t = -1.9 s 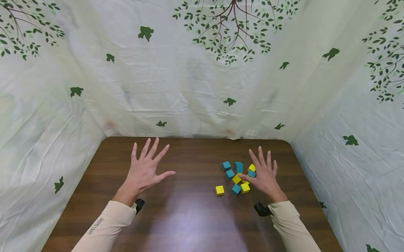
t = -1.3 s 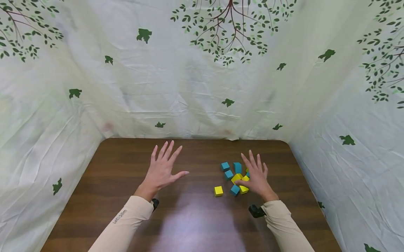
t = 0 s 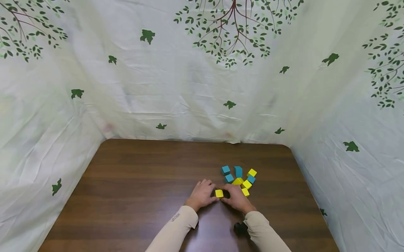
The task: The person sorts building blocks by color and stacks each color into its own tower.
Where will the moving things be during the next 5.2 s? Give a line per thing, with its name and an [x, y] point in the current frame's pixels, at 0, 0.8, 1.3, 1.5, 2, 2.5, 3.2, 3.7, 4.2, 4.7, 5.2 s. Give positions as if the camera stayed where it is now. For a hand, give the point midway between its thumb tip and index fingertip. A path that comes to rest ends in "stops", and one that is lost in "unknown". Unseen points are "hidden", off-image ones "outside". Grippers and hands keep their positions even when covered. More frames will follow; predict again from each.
yellow cube: [219, 194] [214, 186] [192, 175] [181, 176] [173, 178] stops
left hand: [212, 193] [208, 186] [186, 176] [176, 176] [167, 178] stops
right hand: [214, 193] [209, 185] [188, 176] [178, 177] [170, 179] [170, 179] [188, 176] [225, 177] [234, 187] [234, 191] [236, 193]

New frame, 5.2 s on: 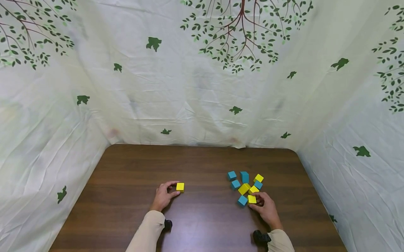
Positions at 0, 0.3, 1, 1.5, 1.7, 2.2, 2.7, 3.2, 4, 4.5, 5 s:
yellow cube: [252, 200] [252, 199] [252, 198] [238, 189] [229, 186] [209, 180] [196, 183] [190, 186] stops
right hand: [245, 200] [245, 200] [246, 197] [233, 189] [223, 186] [204, 181] [191, 183] [184, 186] [182, 188] [186, 187] [207, 178]

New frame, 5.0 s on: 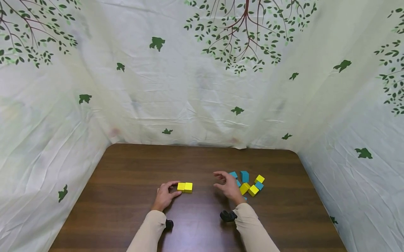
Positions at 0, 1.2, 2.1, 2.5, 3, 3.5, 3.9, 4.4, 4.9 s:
yellow cube: [254, 190] [254, 190] [253, 191] [252, 191] [253, 190] [249, 186] [239, 183] [216, 179] [203, 175]
right hand: [208, 179] [246, 190] [247, 191] [246, 191] [247, 190] [243, 185] [232, 182] [210, 178] [198, 175]

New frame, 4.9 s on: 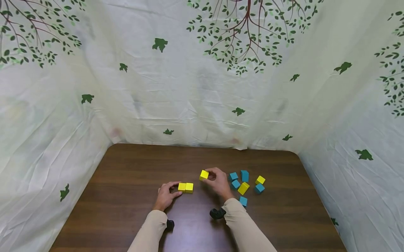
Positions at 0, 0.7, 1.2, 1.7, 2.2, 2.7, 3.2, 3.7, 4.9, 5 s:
yellow cube: [204, 175] [190, 178] [183, 182] stops
right hand: [199, 175] [184, 178] [178, 182] [175, 185] [176, 184] [186, 182] [215, 172] [248, 170] [253, 178] [253, 179]

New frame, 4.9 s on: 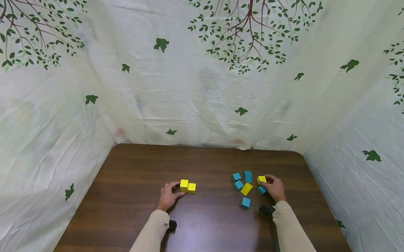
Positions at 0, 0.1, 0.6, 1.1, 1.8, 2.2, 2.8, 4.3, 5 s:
yellow cube: [261, 180] [262, 180] [262, 178] [262, 177] [256, 174] [243, 174] [219, 177] [191, 184] [192, 184]
right hand: [256, 179] [256, 179] [257, 179] [257, 177] [250, 173] [237, 174] [214, 176] [187, 184] [189, 182]

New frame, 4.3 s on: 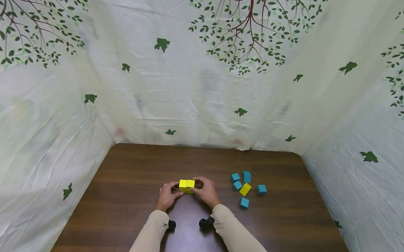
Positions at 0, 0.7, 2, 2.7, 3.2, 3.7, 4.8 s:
yellow triangular block: [246, 189] [246, 189] [246, 189] [244, 192] [243, 193] [242, 192] [227, 187]
right hand: [186, 184] [188, 182] [244, 187] [241, 190] [239, 192] [239, 193] [224, 187]

